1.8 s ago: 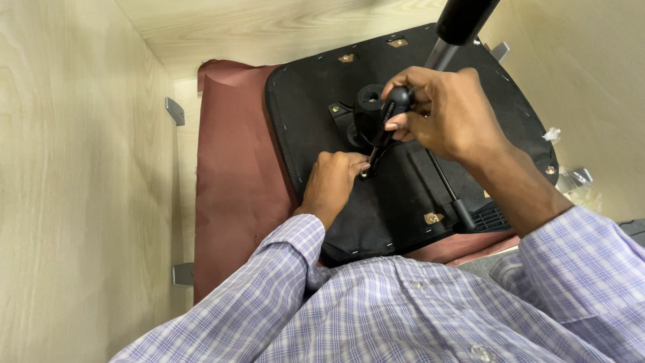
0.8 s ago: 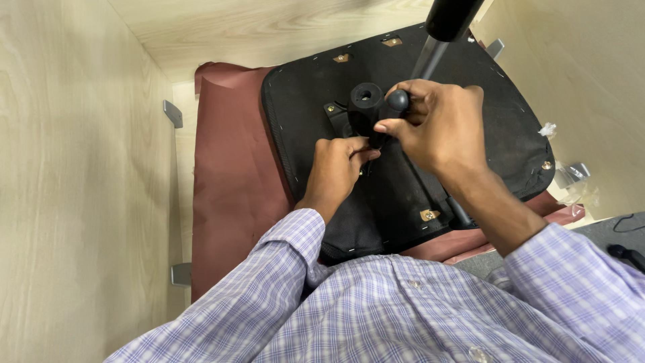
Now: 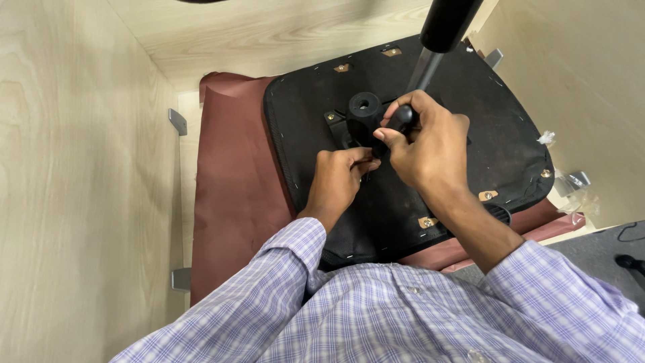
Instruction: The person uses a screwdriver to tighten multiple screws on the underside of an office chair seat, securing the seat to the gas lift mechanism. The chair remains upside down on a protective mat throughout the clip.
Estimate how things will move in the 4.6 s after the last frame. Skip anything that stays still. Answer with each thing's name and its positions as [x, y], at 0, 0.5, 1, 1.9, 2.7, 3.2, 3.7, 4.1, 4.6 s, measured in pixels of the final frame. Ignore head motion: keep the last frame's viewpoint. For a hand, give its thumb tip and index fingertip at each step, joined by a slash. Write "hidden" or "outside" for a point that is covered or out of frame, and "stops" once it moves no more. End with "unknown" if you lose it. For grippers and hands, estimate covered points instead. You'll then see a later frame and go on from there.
black-handled screwdriver: [392, 129] [384, 128] [389, 137] [390, 138] [382, 146] [388, 147] [387, 143] [386, 147] [382, 148]
left hand: [374, 162]/[377, 151] [376, 157]/[377, 150] [377, 160]/[378, 151] [376, 159]/[378, 149] [375, 169]/[376, 163] [369, 178]/[371, 159] [363, 183]/[364, 161] [367, 179]/[371, 166] [370, 169]/[375, 163]
right hand: [378, 128]/[390, 115] [370, 109]/[379, 113] [390, 77]/[421, 106] [401, 76]/[407, 111] [374, 98]/[403, 119] [407, 85]/[410, 121] [392, 84]/[416, 114] [391, 91]/[404, 126] [375, 89]/[391, 122]

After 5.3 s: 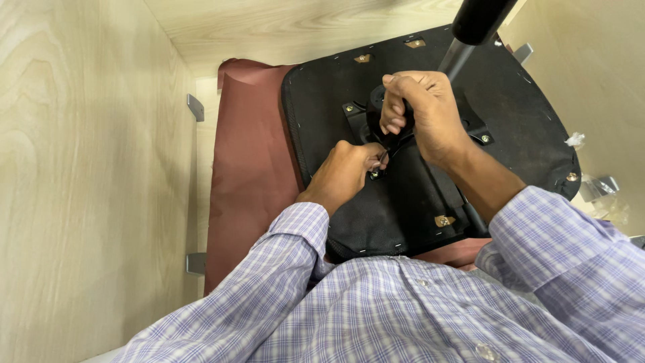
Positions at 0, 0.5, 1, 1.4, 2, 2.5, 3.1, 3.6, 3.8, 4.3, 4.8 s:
left hand: [377, 157]/[381, 163] [368, 164]/[381, 158] [369, 165]/[380, 161] [379, 158]/[383, 148] [370, 159]/[383, 151] [368, 156]/[382, 150] [388, 157]/[385, 146] [388, 153]/[391, 154] [387, 155]/[391, 153] [389, 156]/[391, 154] [387, 155]/[385, 146]
right hand: [390, 78]/[405, 112] [382, 80]/[410, 116] [401, 72]/[416, 112] [422, 64]/[422, 100] [412, 64]/[420, 102] [395, 69]/[401, 103] [411, 68]/[422, 103] [385, 86]/[414, 111] [391, 79]/[411, 111] [395, 78]/[402, 112] [414, 69]/[407, 111]

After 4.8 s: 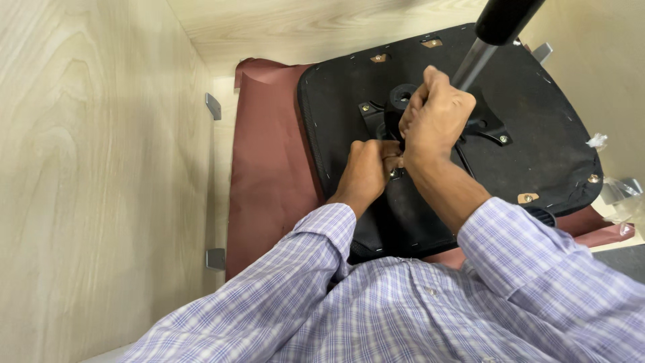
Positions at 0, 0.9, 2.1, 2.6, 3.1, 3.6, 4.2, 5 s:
left hand: [403, 156]/[401, 147] [402, 155]/[403, 153] [402, 158]/[404, 160] [399, 159]/[401, 154] stops
right hand: [434, 70]/[426, 113] [433, 59]/[428, 102] [402, 84]/[434, 113] [405, 82]/[435, 112] [431, 67]/[435, 101] [410, 79]/[440, 109] [422, 72]/[445, 108] [416, 67]/[439, 107]

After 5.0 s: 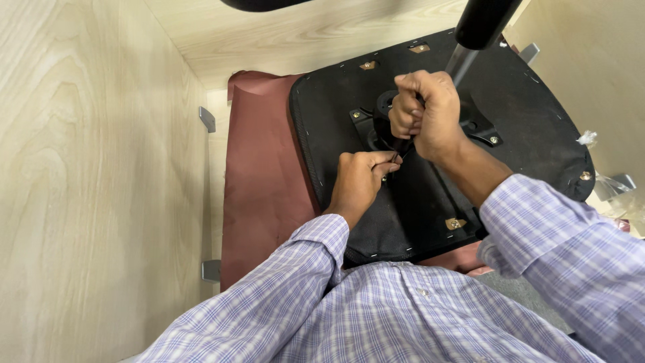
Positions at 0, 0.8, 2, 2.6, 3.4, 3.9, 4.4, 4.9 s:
right hand: [405, 74]/[429, 112] [406, 70]/[438, 102] [388, 85]/[421, 114] [391, 86]/[403, 118] [402, 71]/[405, 108] [389, 91]/[421, 114] [421, 73]/[416, 105] [403, 73]/[432, 103]

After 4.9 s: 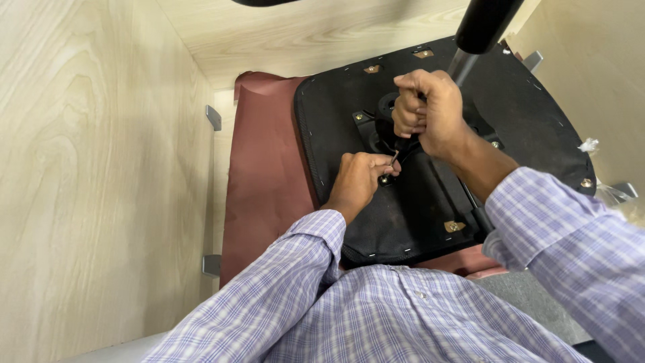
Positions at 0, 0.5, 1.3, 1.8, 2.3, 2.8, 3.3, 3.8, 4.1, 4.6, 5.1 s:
black-handled screwdriver: [405, 141] [402, 143] [398, 148] [398, 148] [401, 148] [400, 145] [412, 145] [429, 150] [459, 161] [503, 151] [550, 151]
left hand: [390, 163]/[397, 167] [384, 163]/[395, 157] [384, 165]/[393, 159] [381, 163]/[394, 166] [386, 169]/[393, 168] [387, 166]/[394, 169] [384, 170]/[397, 167] [384, 176]/[391, 165] [384, 169]/[389, 162] [447, 193]/[437, 176] [486, 199]/[464, 205]
right hand: [406, 76]/[434, 106] [430, 69]/[421, 109] [419, 74]/[411, 120] [387, 96]/[423, 121] [421, 79]/[423, 116] [392, 83]/[426, 114] [449, 66]/[441, 108] [470, 82]/[474, 109] [504, 128]/[509, 139] [565, 144]/[556, 139] [603, 158]/[589, 158]

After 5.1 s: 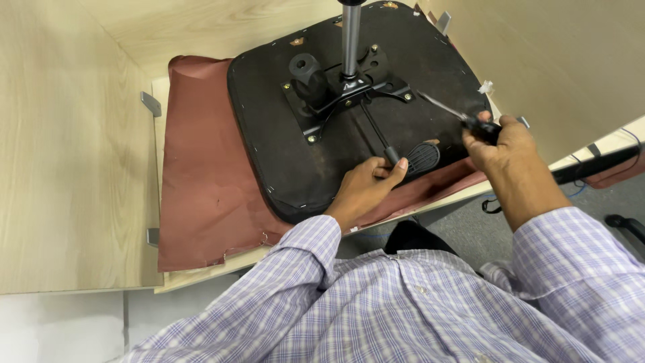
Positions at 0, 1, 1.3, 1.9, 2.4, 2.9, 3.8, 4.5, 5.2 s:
black-handled screwdriver: [466, 119] [508, 132] [504, 154] [488, 182] [485, 108] [477, 85] [510, 168] [514, 179] [426, 213]
black office chair: [355, 103] [392, 95] [389, 105] [388, 110] [384, 110] [395, 112] [405, 124] [391, 136] [354, 131]
left hand: [403, 166]/[390, 176] [314, 189]/[333, 201] [299, 192]/[315, 211] [314, 211]/[311, 209] [372, 196]/[344, 225] [412, 194]/[378, 216] [338, 206]/[313, 207] [330, 218]/[280, 243] [239, 172]/[218, 183]
right hand: [507, 122]/[496, 123] [454, 122]/[478, 127] [448, 146]/[477, 154] [440, 185]/[476, 191] [458, 103]/[465, 91] [436, 66]/[449, 72] [474, 137]/[485, 147] [463, 160]/[483, 166] [398, 214]/[428, 228]

